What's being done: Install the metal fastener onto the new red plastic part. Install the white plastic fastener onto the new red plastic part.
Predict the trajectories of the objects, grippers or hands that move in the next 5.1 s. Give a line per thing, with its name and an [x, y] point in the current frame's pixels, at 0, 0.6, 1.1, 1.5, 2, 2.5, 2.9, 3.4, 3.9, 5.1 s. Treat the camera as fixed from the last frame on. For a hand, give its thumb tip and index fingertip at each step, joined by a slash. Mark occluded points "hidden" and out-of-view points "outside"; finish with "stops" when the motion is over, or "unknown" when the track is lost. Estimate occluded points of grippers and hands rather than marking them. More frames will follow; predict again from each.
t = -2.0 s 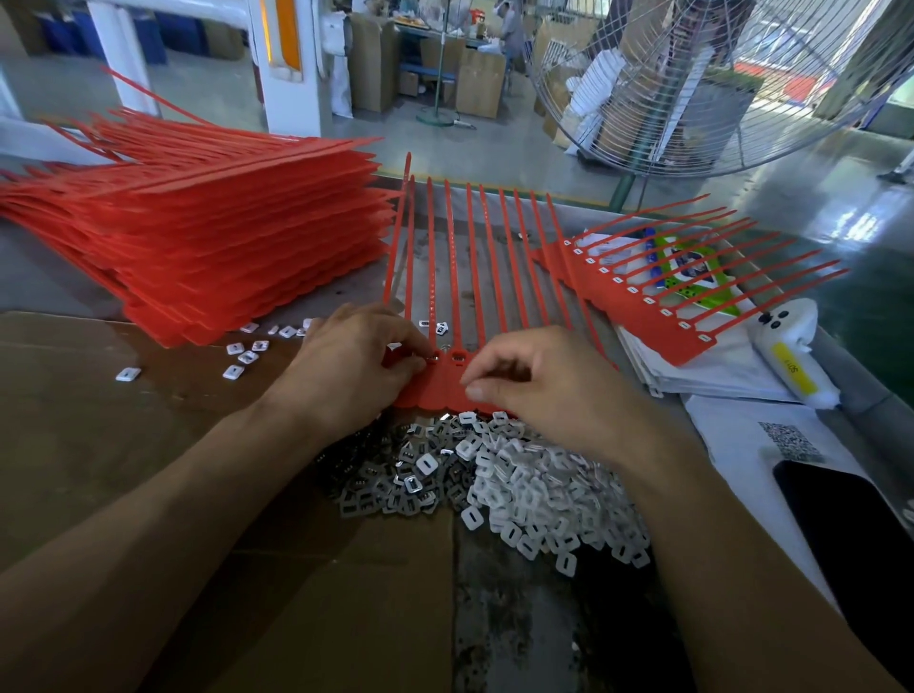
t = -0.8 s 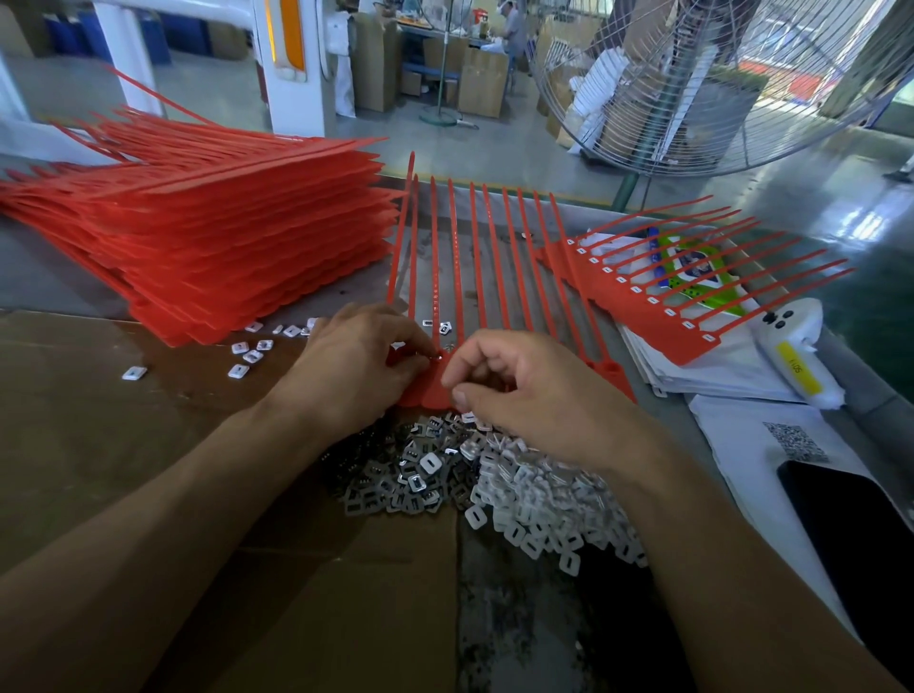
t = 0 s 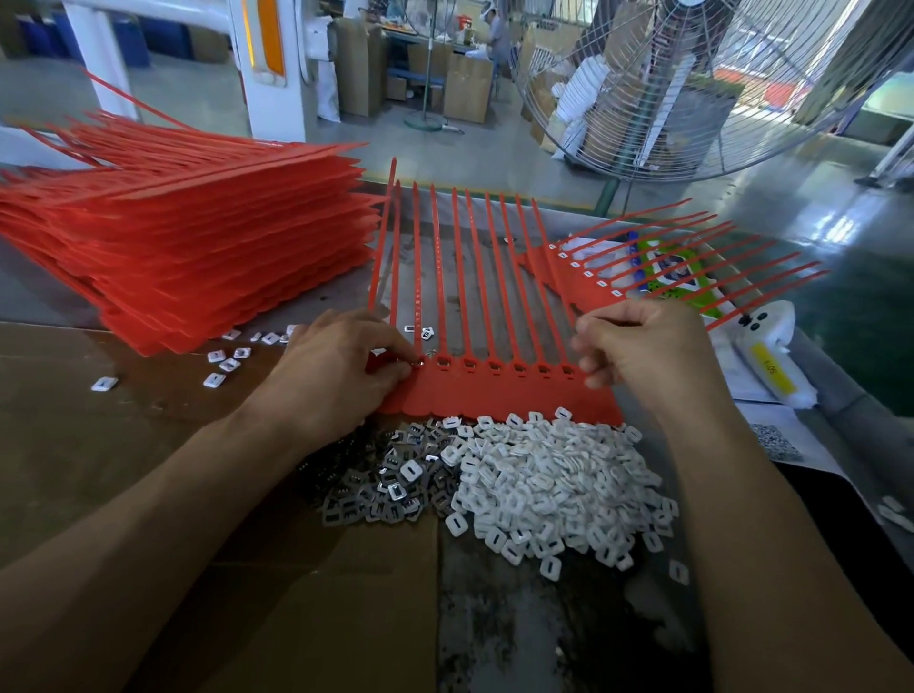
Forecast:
white plastic fastener: hidden hidden hidden hidden hidden [499, 450] [478, 405] [453, 352] [439, 349] hidden
left hand: [408, 361]/[423, 353] [407, 360]/[422, 351] [407, 360]/[421, 350] [408, 360]/[422, 351] [410, 361]/[423, 353] [410, 362]/[424, 351] [411, 361]/[423, 353] [457, 369]/[448, 345] [445, 365]/[446, 344] [366, 354]/[374, 350]
right hand: [587, 326]/[577, 330] [591, 355]/[594, 372] [588, 361]/[598, 378] [593, 361]/[605, 379] [535, 439]/[549, 417] [508, 455]/[503, 440] [492, 410]/[489, 406] [461, 356]/[457, 341] [456, 355]/[448, 335] [473, 355]/[462, 346]

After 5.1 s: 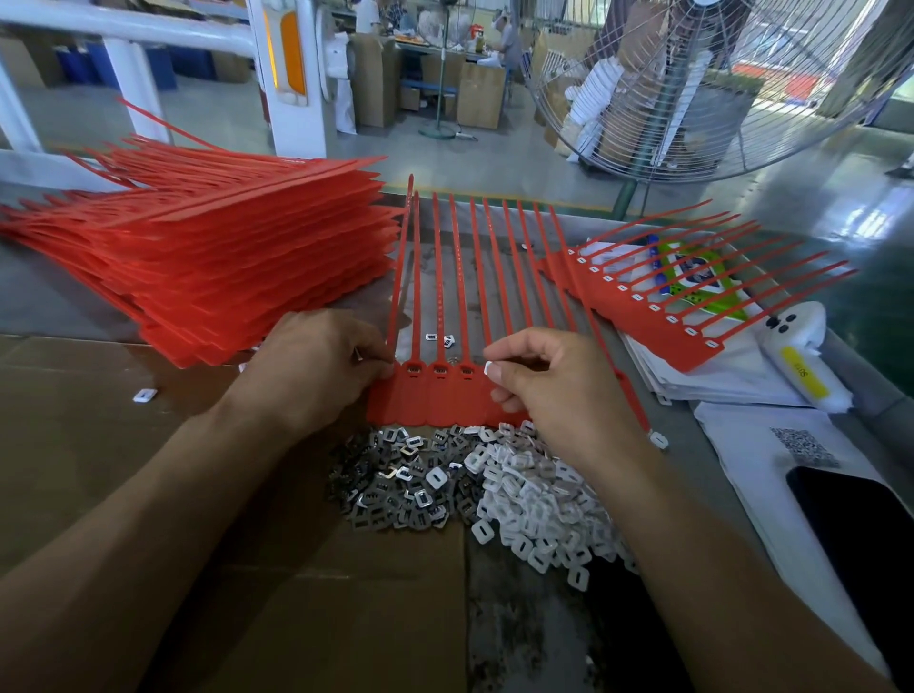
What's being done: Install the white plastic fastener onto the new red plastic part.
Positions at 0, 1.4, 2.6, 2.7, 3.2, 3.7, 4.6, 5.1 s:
white plastic fastener: [488, 367] [472, 349] [417, 365] [417, 366] [417, 369] hidden hidden hidden
left hand: [389, 365]/[397, 360] [459, 366]/[460, 330] [421, 362]/[420, 354] [420, 361]/[421, 352] [409, 365]/[425, 354] [392, 371]/[433, 352] [421, 360]/[433, 346] [470, 380]/[478, 361]
right hand: [495, 364]/[483, 355] [485, 345]/[475, 357] [502, 336]/[489, 348] [500, 337]/[487, 350] [504, 337]/[491, 351] [483, 386]/[485, 390] [482, 362]/[468, 361] [475, 364]/[463, 338]

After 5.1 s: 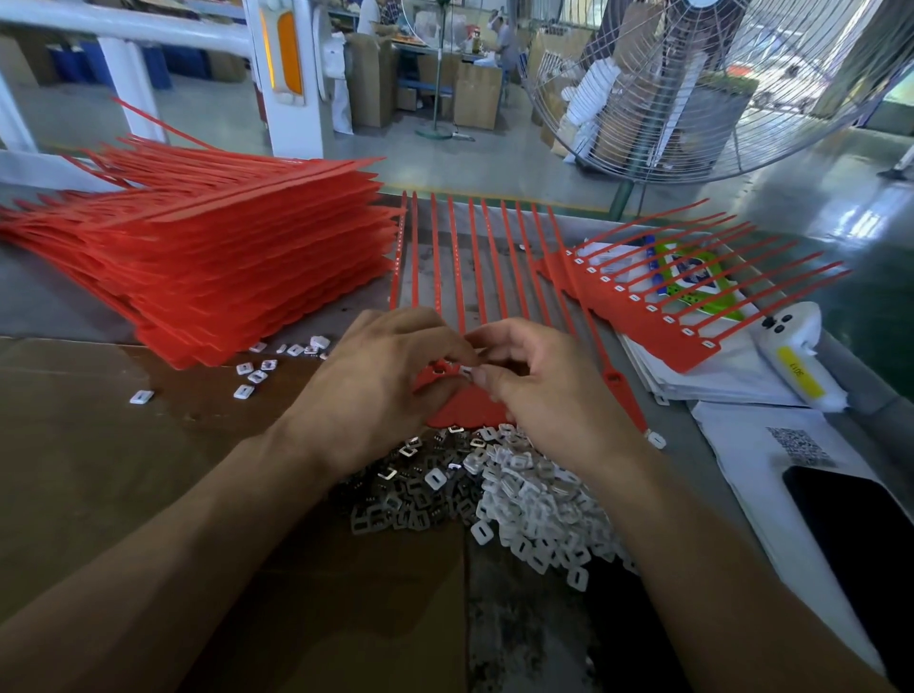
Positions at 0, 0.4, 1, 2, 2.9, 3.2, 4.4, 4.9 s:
white plastic fastener: [466, 372] [437, 365] [438, 369] hidden hidden hidden hidden hidden
left hand: [468, 380]/[477, 361] [440, 361]/[444, 353] [440, 363]/[443, 353] [419, 367]/[456, 356] [430, 363]/[451, 358] [431, 366]/[450, 360] [434, 372]/[453, 361] [434, 374]/[451, 360]
right hand: [474, 364]/[462, 338] [495, 345]/[486, 335] [494, 346]/[484, 346] [488, 353]/[481, 358] [477, 436]/[491, 428] [481, 380]/[479, 376] [473, 370]/[459, 349] [472, 369]/[457, 371]

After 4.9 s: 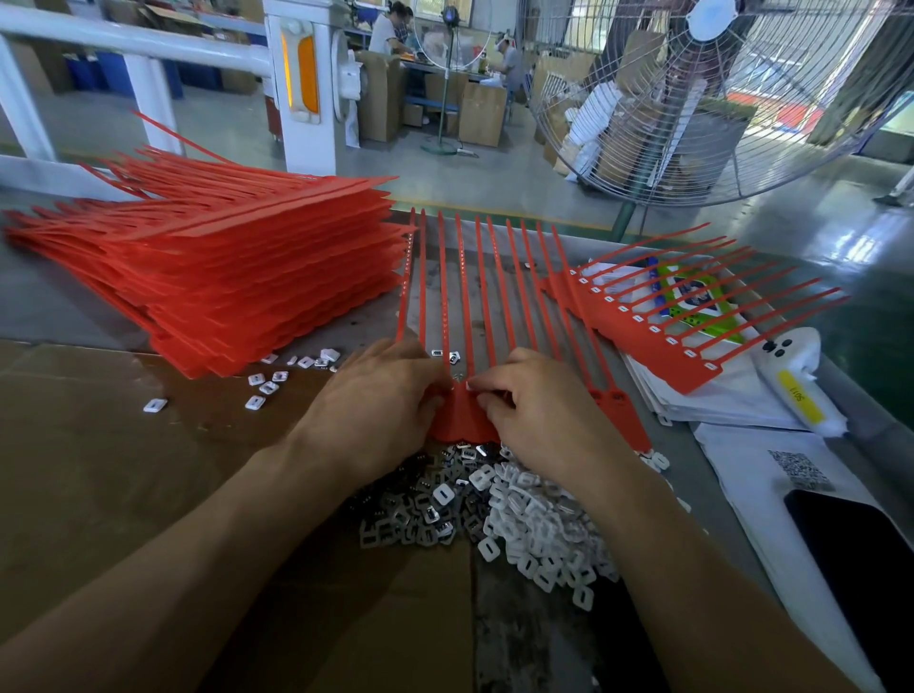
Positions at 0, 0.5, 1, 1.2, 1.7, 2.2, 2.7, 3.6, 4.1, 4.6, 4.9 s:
white plastic fastener: hidden hidden hidden hidden hidden hidden [521, 372] [495, 386] stops
right hand: [480, 385]/[464, 386] [479, 386]/[469, 393] [495, 408]/[468, 385] [482, 426]/[472, 416] [471, 485]/[474, 472] [510, 385]/[497, 382] [528, 364]/[522, 372] [498, 371]/[496, 374] [520, 382]/[490, 377] [513, 391]/[484, 386] [512, 399]/[487, 384]

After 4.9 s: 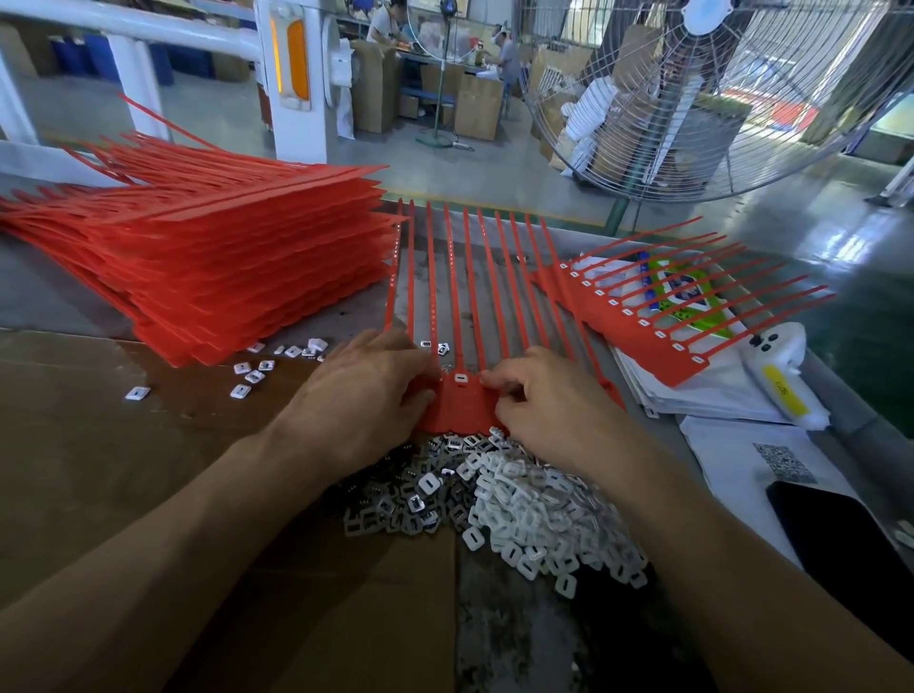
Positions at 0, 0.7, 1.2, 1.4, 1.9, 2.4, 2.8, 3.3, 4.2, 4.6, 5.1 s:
white plastic fastener: [428, 483] [428, 483] [428, 483] [428, 483] [427, 481] [485, 414] [524, 369] [520, 373] [511, 382] stops
right hand: [500, 391]/[475, 375] [506, 398]/[480, 373] [501, 399]/[478, 390] [485, 422]/[480, 421] [424, 487]/[411, 474] [506, 367]/[495, 356] [528, 363]/[519, 357] [521, 373]/[510, 357] [516, 378]/[505, 355] [519, 383]/[507, 370] [522, 382]/[506, 373]

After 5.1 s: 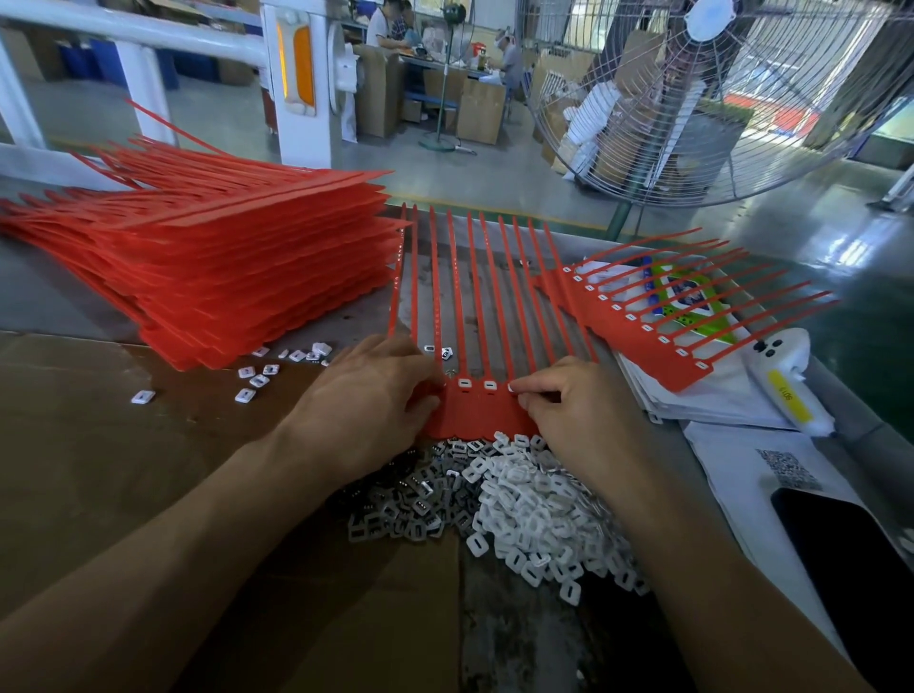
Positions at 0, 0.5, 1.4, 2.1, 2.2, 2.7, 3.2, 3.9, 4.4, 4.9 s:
white plastic fastener: hidden hidden hidden hidden hidden hidden hidden [560, 361] [552, 371] [488, 373]
left hand: [441, 389]/[453, 371] [441, 391]/[452, 371] [440, 390]/[450, 369] [439, 392]/[450, 372] [439, 393]/[450, 373] [441, 393]/[454, 371] [441, 392]/[454, 373] [441, 391]/[452, 372] [440, 393]/[452, 370] [470, 384]/[468, 363]
right hand: [526, 387]/[510, 378] [522, 381]/[502, 379] [520, 391]/[503, 392] [490, 435]/[498, 433] [490, 437]/[499, 436] [514, 384]/[503, 383] [552, 357]/[543, 352] [570, 350]/[562, 351] [555, 353]/[553, 363] [496, 364]/[489, 367]

